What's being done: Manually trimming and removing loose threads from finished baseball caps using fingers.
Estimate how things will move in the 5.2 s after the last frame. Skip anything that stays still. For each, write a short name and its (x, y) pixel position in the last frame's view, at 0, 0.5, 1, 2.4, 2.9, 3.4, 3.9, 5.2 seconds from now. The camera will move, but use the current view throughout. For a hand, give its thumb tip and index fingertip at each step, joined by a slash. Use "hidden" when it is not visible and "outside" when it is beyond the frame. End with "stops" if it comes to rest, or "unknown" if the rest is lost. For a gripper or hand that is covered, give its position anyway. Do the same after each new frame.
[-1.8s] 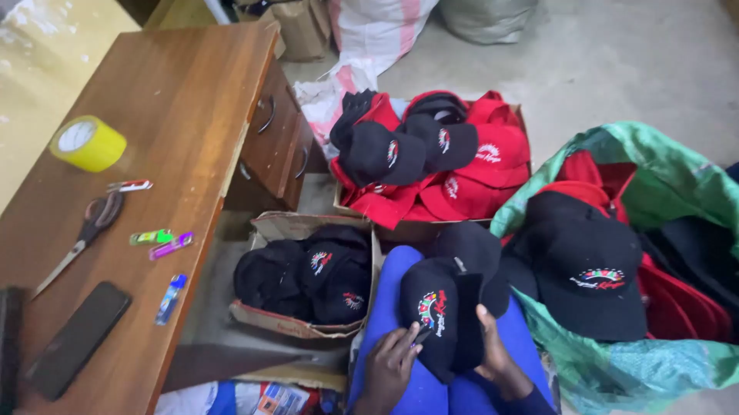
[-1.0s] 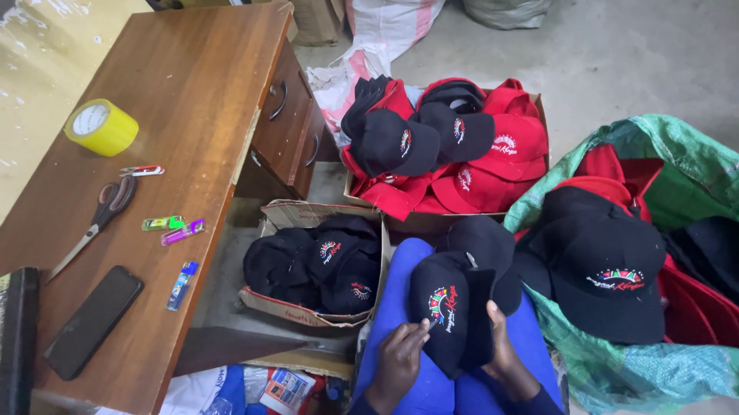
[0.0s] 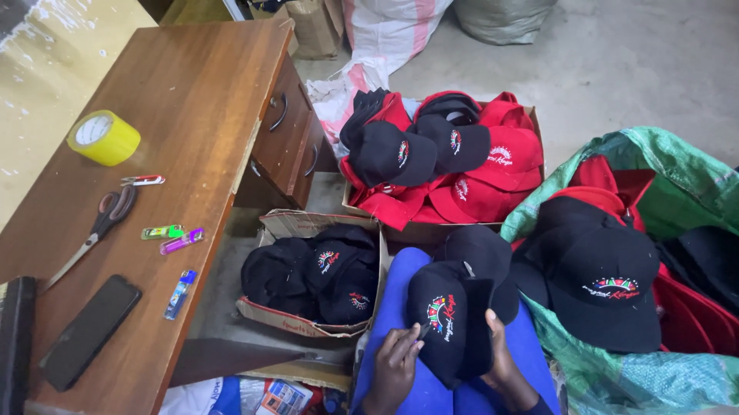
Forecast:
right hand: (491, 312)/(465, 316) (491, 316)/(466, 314) (492, 317)/(466, 312) (493, 319)/(466, 313) (492, 321)/(466, 316) (490, 322)/(468, 320) (487, 322)/(461, 315) (478, 333)/(462, 308)

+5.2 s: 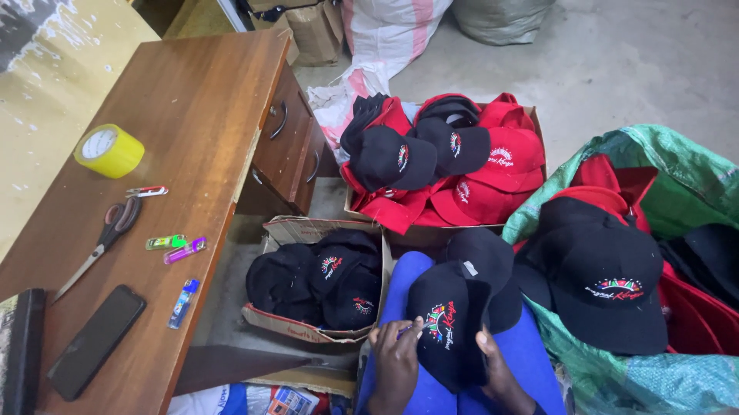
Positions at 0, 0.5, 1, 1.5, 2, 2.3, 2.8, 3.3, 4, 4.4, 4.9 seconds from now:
right hand: (478, 335)/(463, 311) (480, 335)/(462, 312) (479, 334)/(466, 311) (488, 337)/(472, 321) (486, 329)/(467, 312) (479, 341)/(461, 319) (476, 350)/(457, 322) (473, 355)/(464, 324) (477, 352)/(461, 324) (470, 356)/(459, 323) (480, 347)/(464, 320)

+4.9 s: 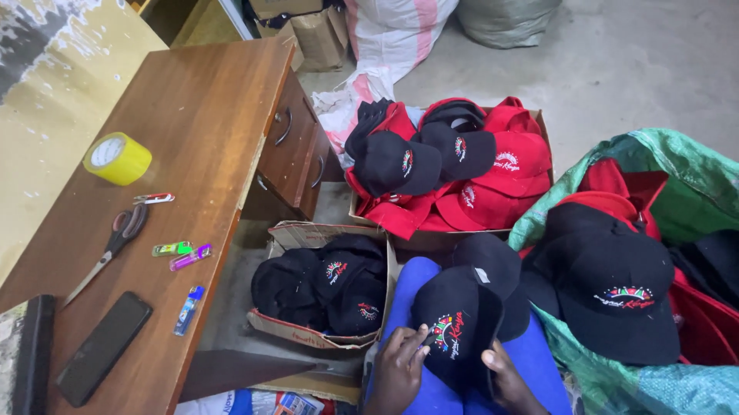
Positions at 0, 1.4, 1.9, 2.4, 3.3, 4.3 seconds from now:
left hand: (424, 352)/(428, 330) (419, 342)/(422, 321) (420, 349)/(424, 327) (417, 345)/(422, 325) (415, 340)/(429, 330) (422, 344)/(427, 325)
right hand: (486, 355)/(469, 327) (488, 351)/(470, 329) (498, 332)/(470, 324) (498, 332)/(474, 328) (496, 341)/(470, 340) (487, 350)/(471, 326)

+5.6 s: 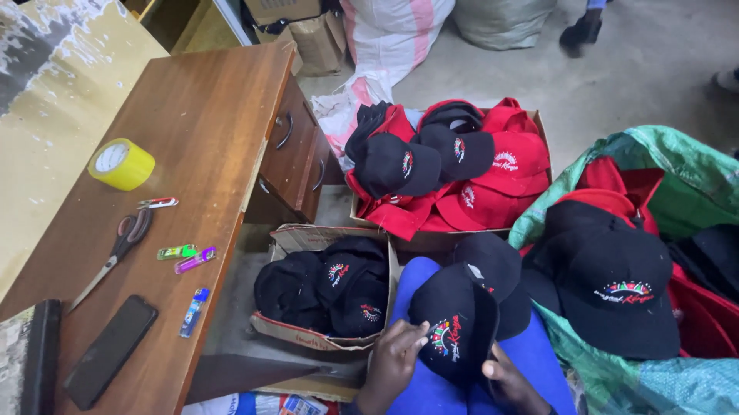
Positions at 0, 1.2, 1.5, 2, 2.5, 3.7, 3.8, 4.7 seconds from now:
small purple thread snips: (421, 337) (410, 317) (408, 320) (414, 326) (418, 324) (414, 324) stops

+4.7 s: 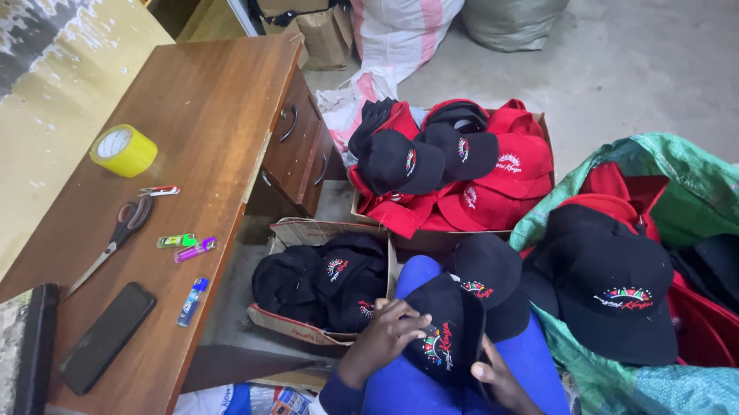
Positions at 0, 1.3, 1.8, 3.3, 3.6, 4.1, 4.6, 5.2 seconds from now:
small purple thread snips: (413, 322) (416, 320) (425, 322) (412, 338) stops
left hand: (421, 336)/(430, 323) (426, 332)/(431, 315) (431, 333)/(435, 314) (423, 352)/(422, 329) stops
right hand: (474, 369)/(469, 325) (472, 373)/(465, 323) (476, 370)/(468, 324) (486, 352)/(475, 320) (483, 356)/(476, 317) (484, 360)/(475, 317) (478, 361)/(476, 316) (485, 355)/(477, 318)

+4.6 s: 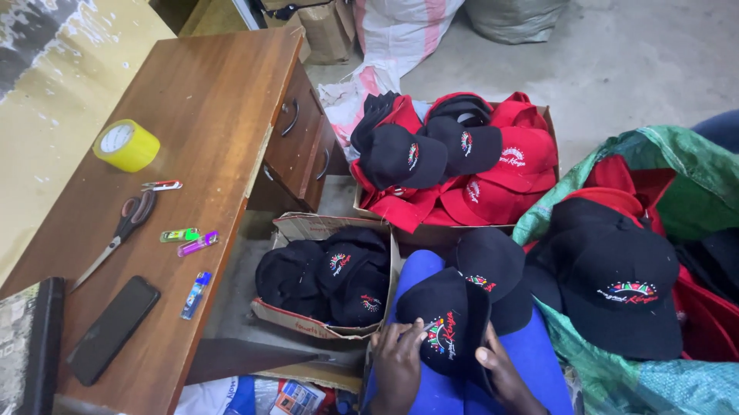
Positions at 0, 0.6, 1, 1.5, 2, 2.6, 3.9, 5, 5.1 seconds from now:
right hand: (477, 353)/(475, 309) (484, 347)/(477, 311) (483, 345)/(476, 310) (481, 337)/(473, 304) (480, 332)/(471, 304) (479, 341)/(475, 306) stops

